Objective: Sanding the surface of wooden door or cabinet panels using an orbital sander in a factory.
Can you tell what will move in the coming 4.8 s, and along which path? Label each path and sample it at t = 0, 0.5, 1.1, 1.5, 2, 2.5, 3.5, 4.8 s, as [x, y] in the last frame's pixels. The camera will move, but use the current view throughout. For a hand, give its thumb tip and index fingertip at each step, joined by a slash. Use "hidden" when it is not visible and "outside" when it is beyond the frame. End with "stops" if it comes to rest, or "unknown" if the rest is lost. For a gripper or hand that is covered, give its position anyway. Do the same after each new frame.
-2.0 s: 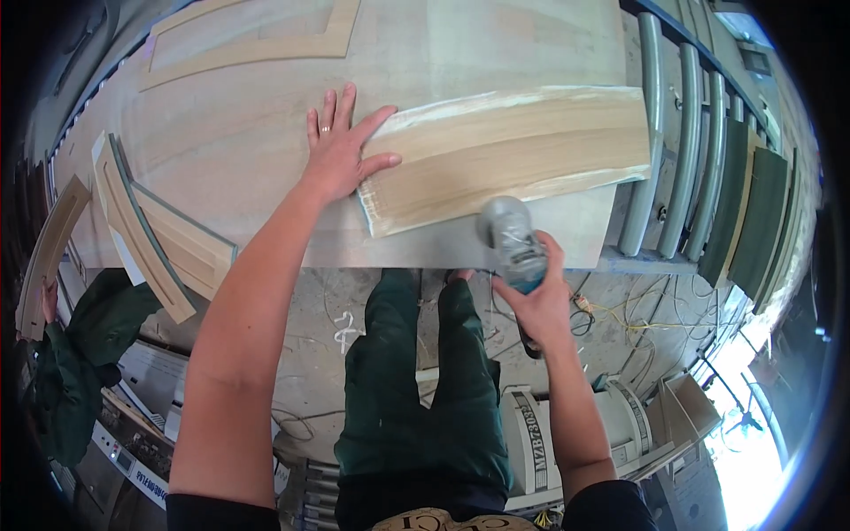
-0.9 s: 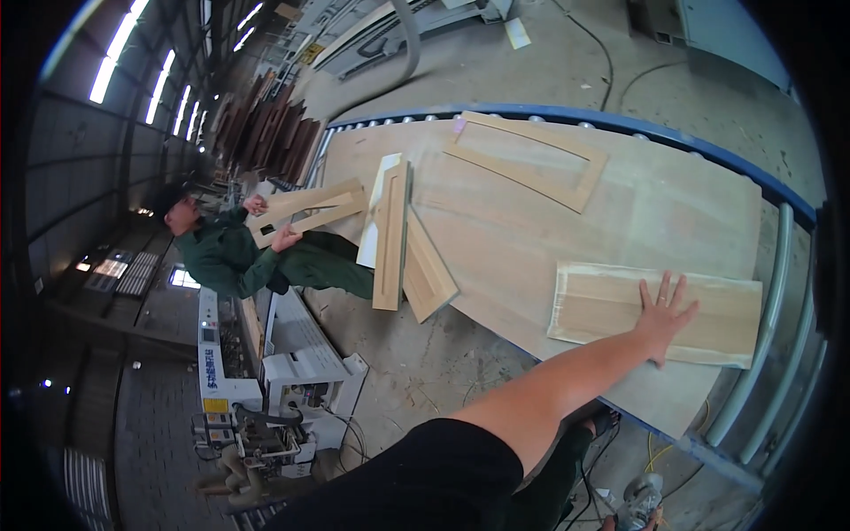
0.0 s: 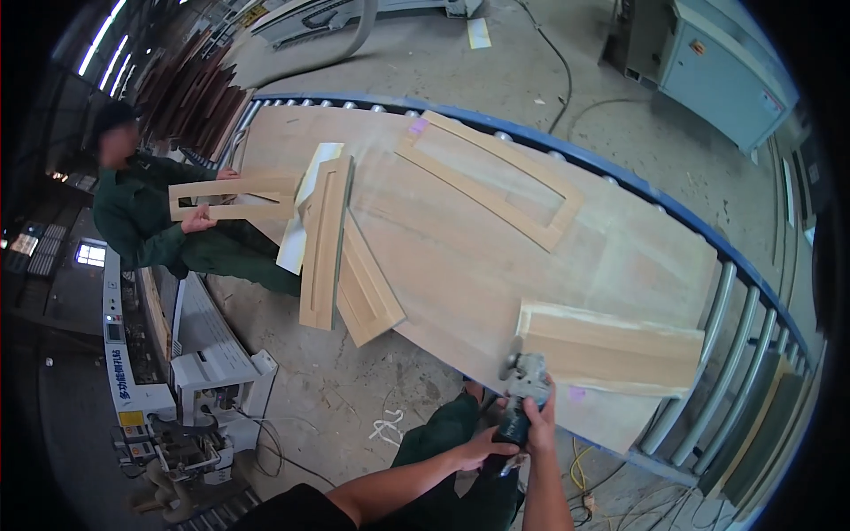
teal and grey handheld disc sander: [518, 402] [467, 279] [485, 269] [469, 280] [553, 467] [681, 421] [594, 474] [608, 469]
left hand: [516, 447]/[522, 438] [483, 318]/[463, 317] [491, 322]/[467, 302] [483, 323]/[462, 307] [515, 513]/[531, 474] [504, 342]/[480, 324] [623, 220]/[619, 190] [589, 400]/[597, 372]
right hand: [527, 399]/[545, 374] [514, 491]/[532, 474] outside [519, 505]/[529, 493] [553, 482]/[542, 455] [681, 425]/[686, 405] [570, 478]/[587, 454] [598, 482]/[625, 458]

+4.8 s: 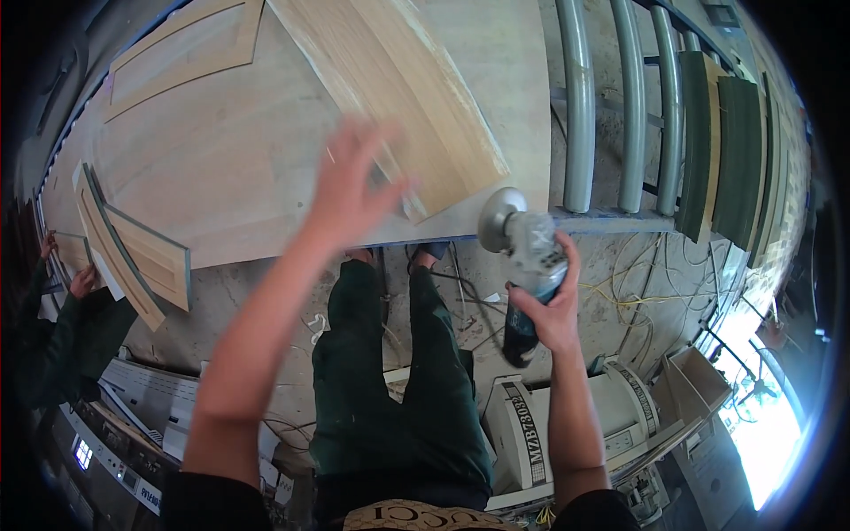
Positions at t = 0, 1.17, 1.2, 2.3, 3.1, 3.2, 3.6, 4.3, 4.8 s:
teal and grey handheld disc sander: [531, 263] [451, 248] [448, 249] [503, 223] [530, 213] [509, 226] [509, 222] [535, 268] [507, 364]
right hand: [525, 290]/[548, 235] [458, 279]/[478, 217] [456, 282]/[474, 220] [490, 261]/[521, 200] [507, 242]/[547, 191] [492, 257]/[530, 205] [490, 259]/[525, 203] [513, 289]/[562, 252] [484, 384]/[533, 353]

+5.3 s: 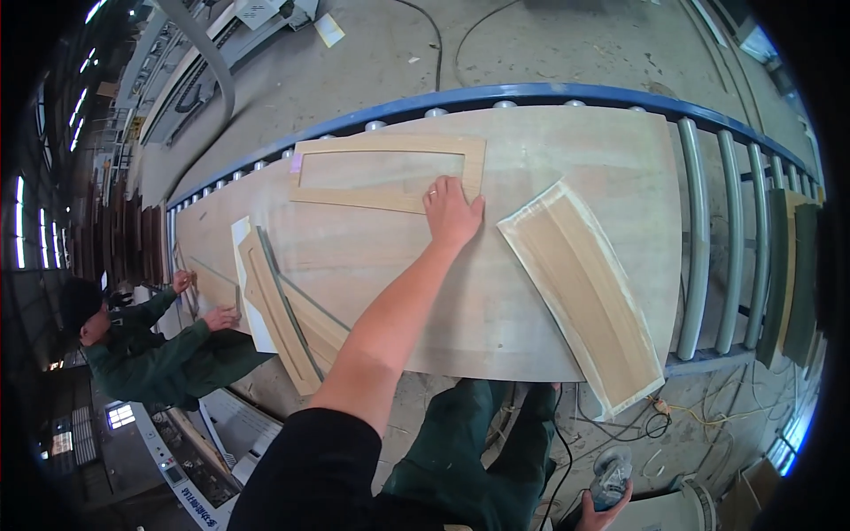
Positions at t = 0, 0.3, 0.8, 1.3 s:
teal and grey handheld disc sander: [610, 483] [593, 504] [580, 502] [572, 515]
thin wooden frame with pink sticker: [386, 173] [397, 182] [584, 293] [603, 318]
left hand: [477, 200]/[455, 183] [484, 226]/[465, 207] [602, 420]/[613, 394] [626, 373]/[638, 341]
right hand: [586, 492]/[627, 478] [570, 513]/[614, 500] [561, 510]/[599, 501] [556, 519]/[587, 516]

